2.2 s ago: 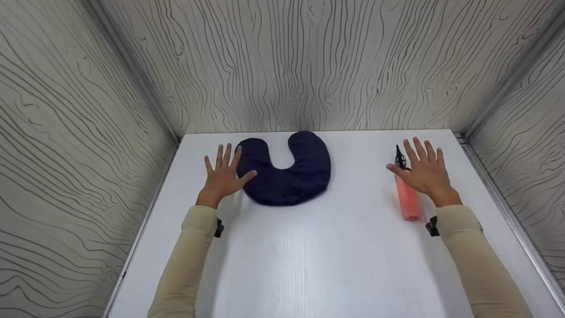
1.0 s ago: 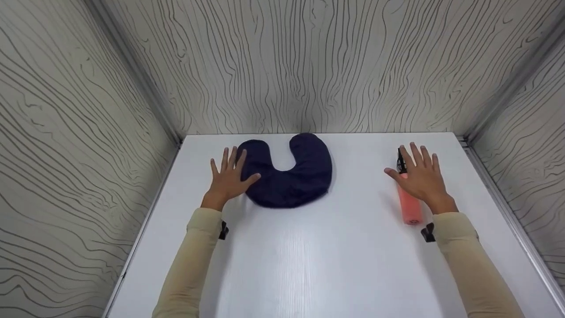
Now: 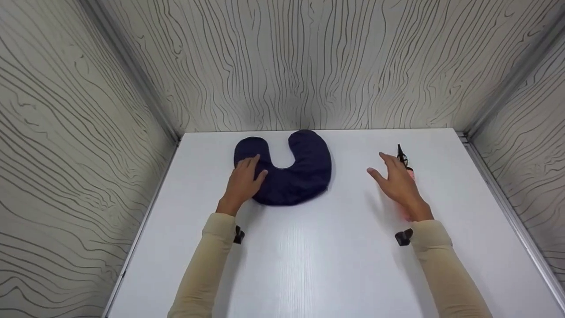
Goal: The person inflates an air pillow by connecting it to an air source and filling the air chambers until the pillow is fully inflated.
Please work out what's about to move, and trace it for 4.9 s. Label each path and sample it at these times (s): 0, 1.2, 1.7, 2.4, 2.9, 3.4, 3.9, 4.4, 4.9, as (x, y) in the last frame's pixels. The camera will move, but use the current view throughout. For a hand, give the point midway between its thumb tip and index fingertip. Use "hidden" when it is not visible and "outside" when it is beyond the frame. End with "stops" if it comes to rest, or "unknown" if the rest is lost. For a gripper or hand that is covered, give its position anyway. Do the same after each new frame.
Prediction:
left hand: (270, 171) (309, 188) (320, 189) (328, 194) stops
right hand: (381, 169) (349, 183) (344, 183) (338, 181) (335, 183) (334, 184) (332, 185) stops

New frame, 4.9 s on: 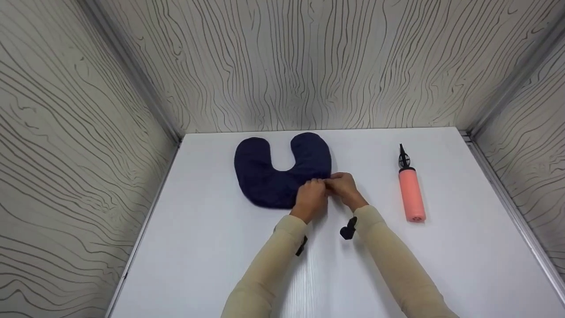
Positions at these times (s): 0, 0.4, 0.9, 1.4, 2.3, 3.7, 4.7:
left hand: (330, 197) (331, 199) (328, 202) (323, 203) (310, 209) (309, 210) (299, 212)

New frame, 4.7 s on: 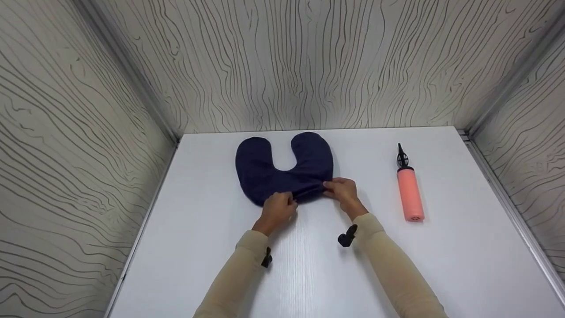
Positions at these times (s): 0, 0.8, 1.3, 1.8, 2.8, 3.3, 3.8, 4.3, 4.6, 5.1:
left hand: (298, 212) (293, 213) (290, 213) (286, 213) (278, 212) (270, 213) (264, 212) (260, 211) stops

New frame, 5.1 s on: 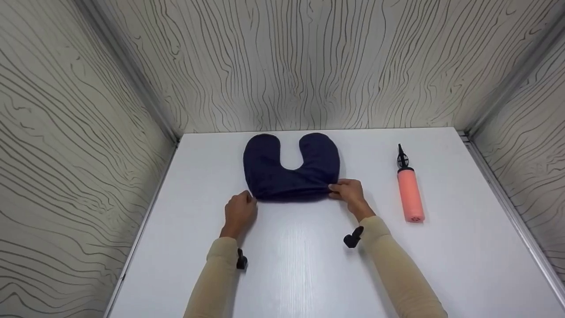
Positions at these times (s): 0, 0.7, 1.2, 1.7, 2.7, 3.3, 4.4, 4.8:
navy U-shaped inflatable neck pillow: (292, 183) (293, 184) (294, 184) (294, 184) (291, 184) (285, 187) (279, 188) (279, 187)
left hand: (260, 209) (263, 210) (271, 203) (291, 202) (298, 209) (306, 215) (305, 199) (298, 193)
right hand: (339, 191) (340, 191) (342, 193) (335, 202) (331, 202) (329, 196) (325, 194) (315, 195)

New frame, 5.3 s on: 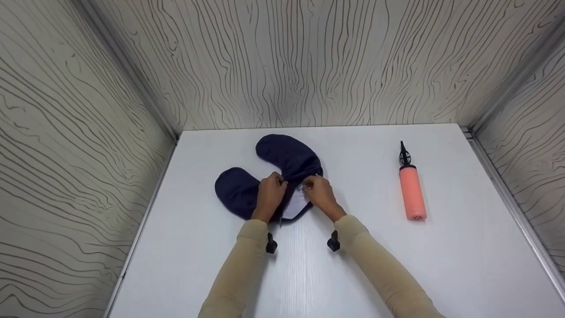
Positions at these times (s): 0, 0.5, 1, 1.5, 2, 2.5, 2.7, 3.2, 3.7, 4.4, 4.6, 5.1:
left hand: (293, 189) (299, 192) (308, 194) stops
right hand: (311, 194) (311, 196) (311, 195) (311, 196) (313, 196) (314, 197) (314, 197) (314, 196) (315, 196) (337, 183) (349, 178) (380, 169)

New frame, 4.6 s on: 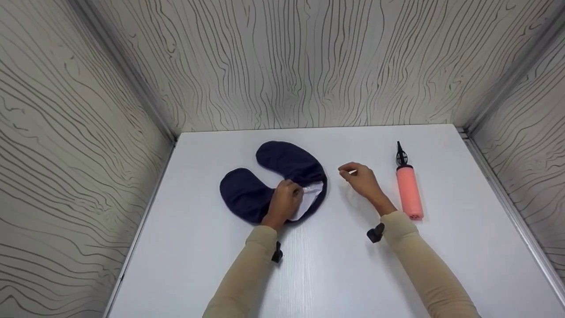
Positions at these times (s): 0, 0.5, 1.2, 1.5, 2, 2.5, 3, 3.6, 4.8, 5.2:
pink hand pump with black nozzle: (408, 185) (408, 185) (408, 185) (408, 185) (408, 184) (406, 185) (406, 186) (408, 181) (392, 178) (384, 180)
right hand: (347, 178) (377, 169) (405, 168) (411, 169) (411, 173) (409, 176) (408, 178) (406, 173) (383, 171) (376, 174)

